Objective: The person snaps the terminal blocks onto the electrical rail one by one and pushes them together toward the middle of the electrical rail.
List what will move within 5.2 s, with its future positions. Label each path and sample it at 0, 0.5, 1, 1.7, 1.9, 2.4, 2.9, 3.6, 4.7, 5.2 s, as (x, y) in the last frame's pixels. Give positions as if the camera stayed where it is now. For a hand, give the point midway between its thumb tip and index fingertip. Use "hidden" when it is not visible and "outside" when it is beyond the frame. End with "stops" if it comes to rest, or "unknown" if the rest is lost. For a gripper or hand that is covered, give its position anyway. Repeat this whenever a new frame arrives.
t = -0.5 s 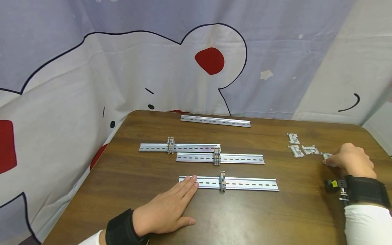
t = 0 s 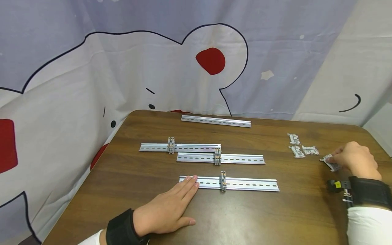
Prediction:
grey terminal block: (331, 163) (321, 159) (301, 165) (278, 185) (278, 185) (276, 185) (277, 185) (275, 183) (252, 182) (237, 182)
right hand: (326, 160) (315, 154) (293, 159) (274, 177) (274, 176) (273, 172) (271, 176) (272, 179) (250, 177) (234, 177)

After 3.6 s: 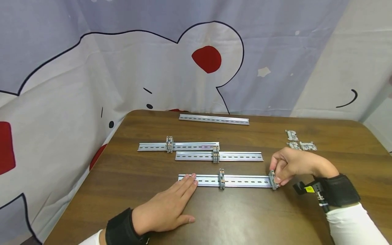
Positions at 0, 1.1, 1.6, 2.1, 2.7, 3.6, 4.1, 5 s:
grey terminal block: (273, 180) (250, 180) (235, 179) (228, 179) (225, 179) (227, 177) (228, 167) (228, 168)
grey terminal block: (223, 179) (223, 179) (223, 179) (223, 179) (223, 179) (223, 179) (225, 167) (225, 168)
slotted metal rail: (227, 181) (227, 181) (227, 181) (227, 181) (227, 181) (230, 179) (230, 169) (230, 169)
right hand: (271, 176) (248, 174) (233, 175) (226, 174) (222, 174) (263, 185) (262, 173) (256, 132)

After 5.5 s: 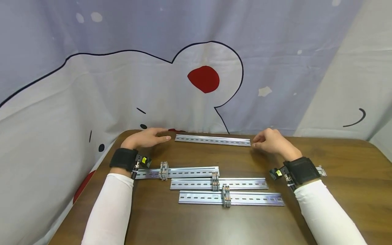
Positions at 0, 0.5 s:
left hand: (168, 134) (176, 135)

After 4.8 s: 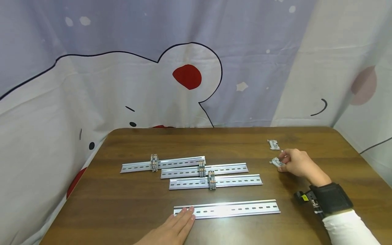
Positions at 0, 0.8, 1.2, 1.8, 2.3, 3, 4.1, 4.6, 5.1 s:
grey terminal block: (277, 163) (273, 179) (270, 190) (269, 190) (268, 191) (262, 192) (221, 200) stops
slotted metal rail: (227, 210) (225, 203) (224, 200) stops
right hand: (274, 164) (268, 177) (266, 187) (267, 184) (264, 185) (260, 187) (219, 195) (221, 188) (271, 153)

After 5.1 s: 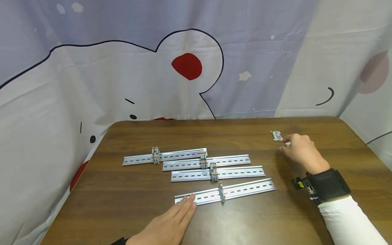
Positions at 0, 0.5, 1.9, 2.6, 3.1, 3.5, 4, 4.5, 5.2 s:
grey terminal block: (289, 144) (293, 146) (295, 158) (281, 178) (273, 184) (271, 184) (271, 184) (272, 183) (266, 184)
right hand: (275, 145) (289, 151) (287, 154) (273, 172) (269, 178) (268, 174) (266, 176) (269, 179) (263, 179)

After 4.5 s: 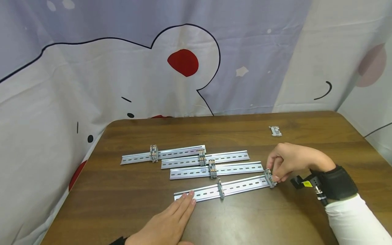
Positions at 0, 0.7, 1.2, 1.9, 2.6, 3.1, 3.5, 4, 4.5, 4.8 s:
grey terminal block: (270, 178) (264, 179) (250, 182) (232, 186) (224, 188) stops
right hand: (268, 174) (262, 175) (249, 177) (229, 182) (220, 183) (221, 184) (231, 164) (268, 134) stops

